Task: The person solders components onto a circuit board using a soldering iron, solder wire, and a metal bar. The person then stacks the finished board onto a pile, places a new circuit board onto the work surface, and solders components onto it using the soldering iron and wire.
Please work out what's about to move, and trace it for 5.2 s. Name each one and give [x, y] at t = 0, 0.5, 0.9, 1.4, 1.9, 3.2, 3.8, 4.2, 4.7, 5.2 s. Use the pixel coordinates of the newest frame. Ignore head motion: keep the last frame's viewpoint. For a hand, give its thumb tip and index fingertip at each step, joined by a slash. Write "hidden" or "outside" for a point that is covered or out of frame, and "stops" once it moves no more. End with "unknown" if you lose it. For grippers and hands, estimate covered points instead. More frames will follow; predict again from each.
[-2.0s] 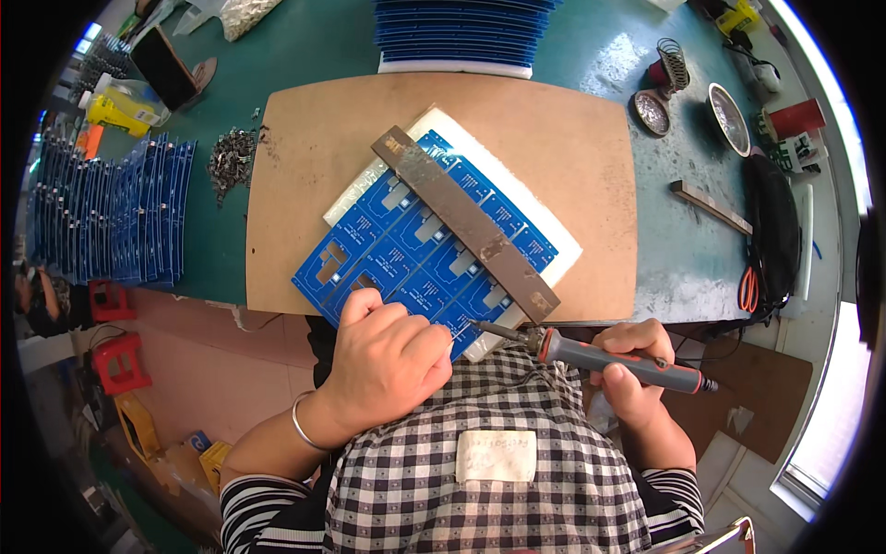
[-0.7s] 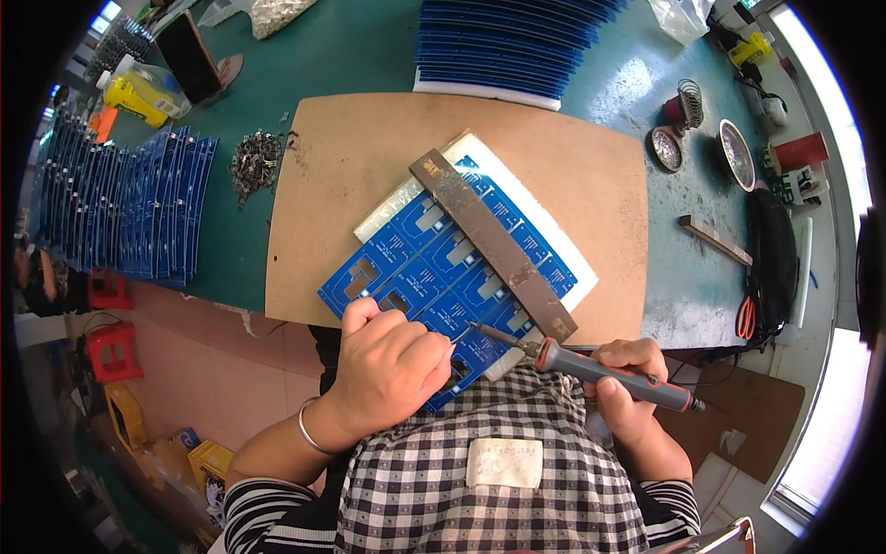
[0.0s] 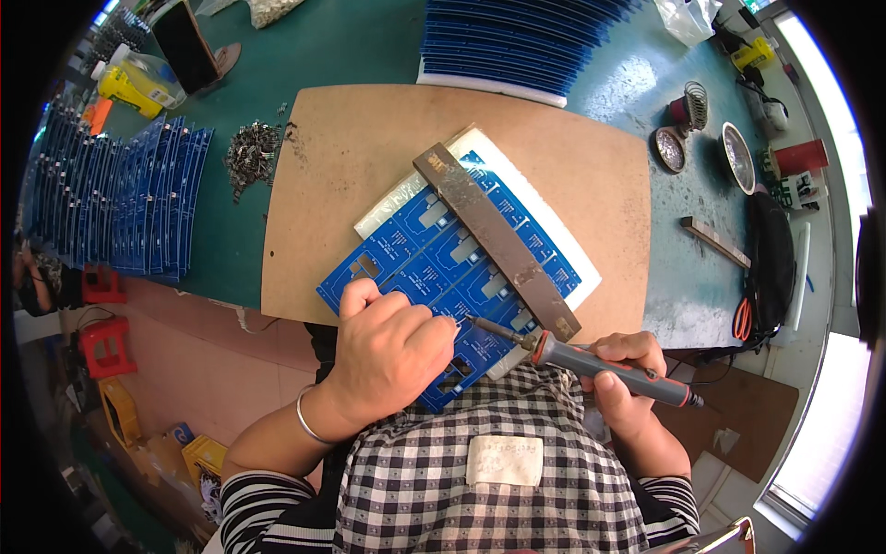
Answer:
gray and orange soldering iron: [583, 361] [588, 361] [582, 356] [580, 354] [574, 349] [541, 301] [589, 324] [567, 341] [579, 337] [569, 335]
thin solder wire: [460, 321] [458, 326] [459, 315] [458, 308] [440, 308] [483, 383] [406, 314] [416, 308] [413, 307] [419, 302]
left hand: [440, 330]/[442, 334] [438, 335]/[444, 336] [442, 331]/[443, 330] [437, 321]/[443, 317] [420, 323]/[424, 319] [468, 380]/[459, 369] [368, 325]/[363, 323] [378, 318]/[376, 318] [375, 318]/[373, 318] [382, 315]/[380, 315]
right hand: [591, 377]/[603, 355] [597, 377]/[610, 353] [591, 373]/[604, 349] [590, 369]/[604, 345] [584, 369]/[596, 343] [502, 400]/[531, 352] [590, 365]/[600, 321] [555, 367]/[571, 332] [571, 360]/[578, 318] [560, 350]/[565, 323]

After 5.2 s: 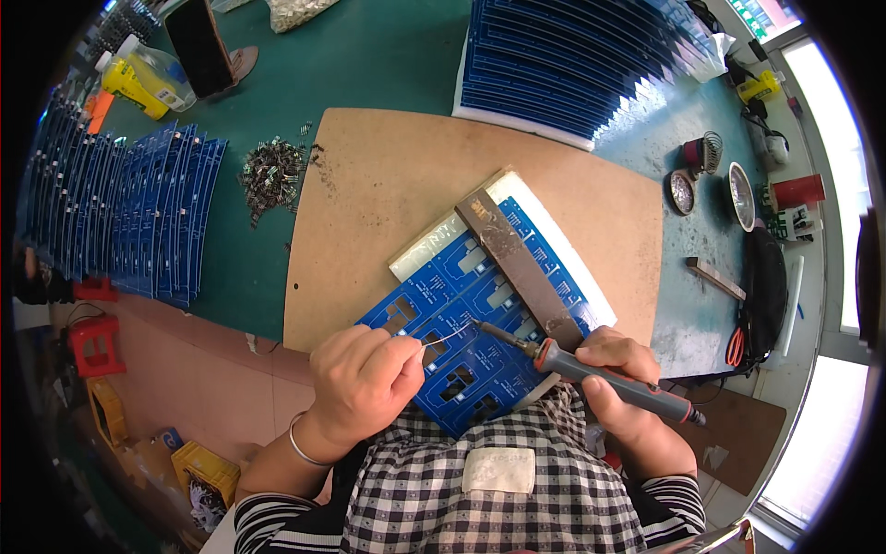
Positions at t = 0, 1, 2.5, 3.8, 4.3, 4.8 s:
gray and orange soldering iron: [584, 370] [580, 361] [565, 345] [555, 323] [575, 299] [637, 268]
thin solder wire: [446, 337] hidden [432, 297] [435, 276] [520, 331] [479, 249]
right hand: [576, 383]/[581, 358] [571, 375]/[577, 345] [553, 360]/[558, 328] [545, 340]/[548, 309] [550, 358]/[559, 312] [623, 288]/[612, 250]

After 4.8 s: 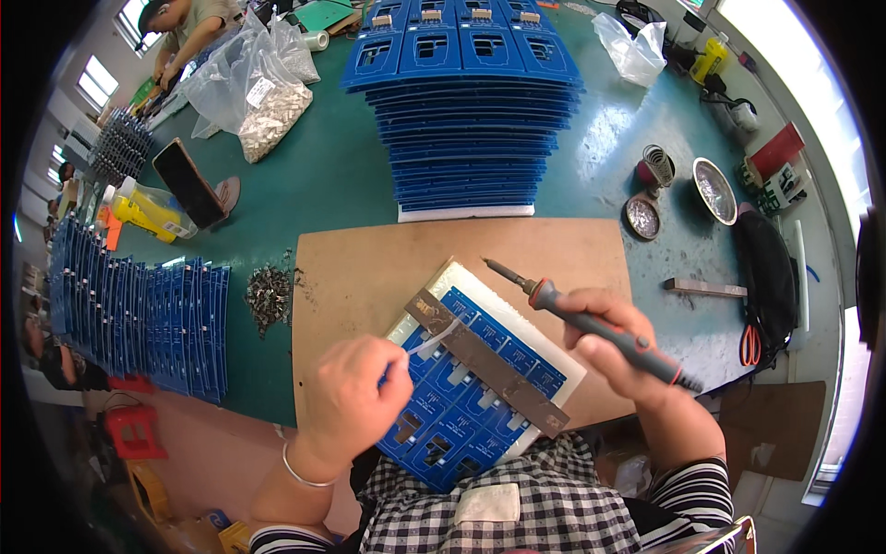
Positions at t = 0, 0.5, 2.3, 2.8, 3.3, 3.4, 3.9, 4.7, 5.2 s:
gray and orange soldering iron: [587, 321] [581, 320] [569, 306] [587, 320] [581, 327] [580, 328] [574, 326] [589, 329] [578, 328]
thin solder wire: [432, 339] [436, 334] [441, 308] [451, 327] [459, 323] [459, 324] [458, 319] [450, 310] [457, 320]
left hand: [405, 363]/[401, 367] [408, 350]/[402, 350] [410, 331]/[409, 328] [424, 339]/[419, 337] [428, 329]/[425, 323] [429, 326]/[427, 321] [430, 323]/[429, 318] [428, 312]/[426, 309] [430, 327]/[431, 320]
right hand: [573, 345]/[559, 311] [571, 315]/[556, 307] [557, 308]/[541, 296] [580, 327]/[565, 310] [572, 335]/[560, 316] [570, 336]/[559, 317] [566, 334]/[553, 317] [582, 338]/[566, 318] [569, 337]/[555, 318]

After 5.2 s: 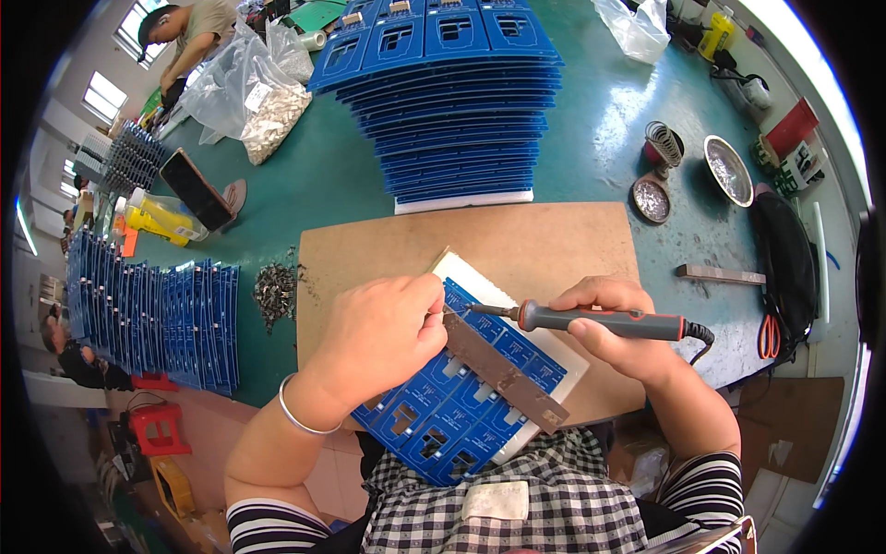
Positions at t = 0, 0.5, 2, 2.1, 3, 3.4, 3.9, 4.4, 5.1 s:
gray and orange soldering iron: [579, 320] [582, 315] [586, 308] [584, 309] [620, 321] [610, 330] [604, 330] [599, 326] [608, 323]
thin solder wire: [453, 312] [424, 300] [421, 326] [421, 327] [464, 344] [471, 347] [472, 339] stops
left hand: [426, 320]/[426, 313] [418, 305]/[415, 300] [384, 338]/[380, 337] [385, 338]/[381, 337] [437, 353]/[433, 349] [448, 352]/[444, 347] [452, 343]/[447, 339] stops
right hand: [568, 330]/[555, 309] [574, 322]/[563, 299] [579, 312]/[565, 297] [578, 311]/[563, 298] [618, 326]/[602, 310] [604, 336]/[592, 320] [597, 339]/[584, 320] [593, 333]/[578, 317] [602, 327]/[587, 312]

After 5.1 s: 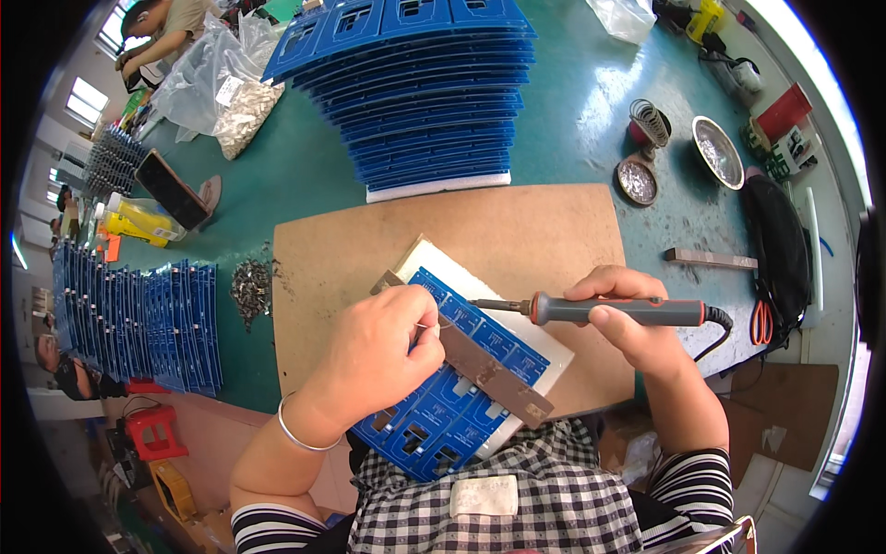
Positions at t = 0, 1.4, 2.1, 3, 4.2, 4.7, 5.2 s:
gray and orange soldering iron: [591, 312] [586, 321] [622, 349] [605, 340] [617, 355] [614, 354] [623, 354]
thin solder wire: [446, 327] [455, 323] [488, 349] [485, 328] [497, 345] [495, 342] [467, 347]
left hand: [427, 331]/[422, 326] [433, 326]/[431, 320] [468, 355]/[466, 353] [463, 336]/[461, 334] [473, 359]/[476, 360] [471, 355]/[475, 354] [462, 356]/[460, 345]
right hand: [585, 317]/[568, 300] [580, 329]/[564, 311] [619, 358]/[602, 338] [603, 346]/[586, 329] [616, 364]/[598, 345] [612, 364]/[595, 345] [620, 365]/[602, 347]

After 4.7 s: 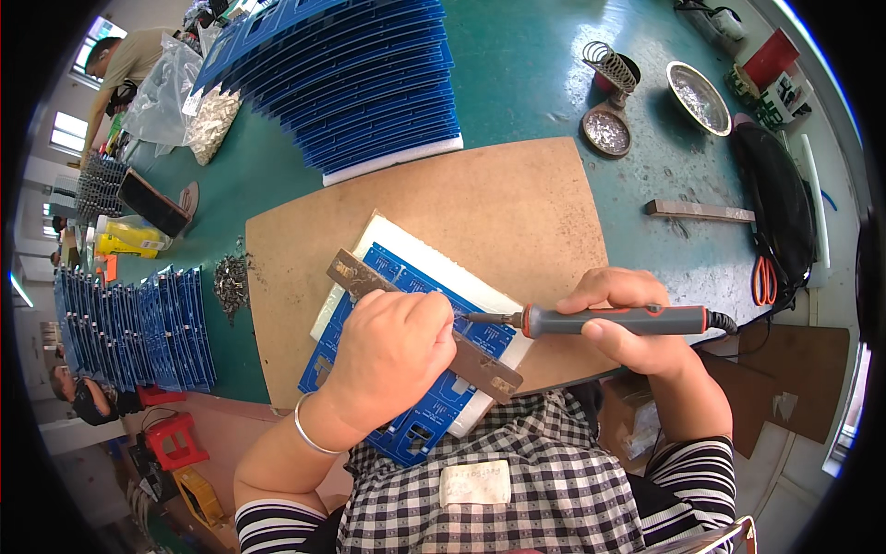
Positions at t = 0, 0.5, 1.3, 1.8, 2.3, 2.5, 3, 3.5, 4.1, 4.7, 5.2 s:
gray and orange soldering iron: [587, 321] [597, 321] [597, 327] [592, 333] [604, 307] [686, 227] [707, 203] [638, 355] [618, 352] [616, 344] [611, 336]
thin solder wire: [460, 314] [430, 321] [457, 325] [430, 340] [426, 348] [414, 344] [416, 339] [476, 359] [478, 361] [477, 352] [476, 343]
left hand: [437, 329]/[438, 328] [426, 330]/[421, 320] [436, 330]/[436, 330] [405, 345]/[404, 336] [397, 358]/[392, 352] [385, 354]/[382, 351] [385, 353]/[380, 355] [450, 366]/[453, 368] [455, 371]/[454, 372] [455, 361]/[454, 362] [454, 356]/[453, 357]
right hand: [583, 333]/[567, 312] [593, 333]/[575, 313] [590, 340]/[575, 316] [582, 346]/[568, 321] [602, 314]/[587, 290] [685, 223]/[676, 197] [699, 202]/[697, 183] [646, 361]/[626, 338] [619, 361]/[601, 336] [618, 354]/[598, 329] [611, 348]/[590, 323]

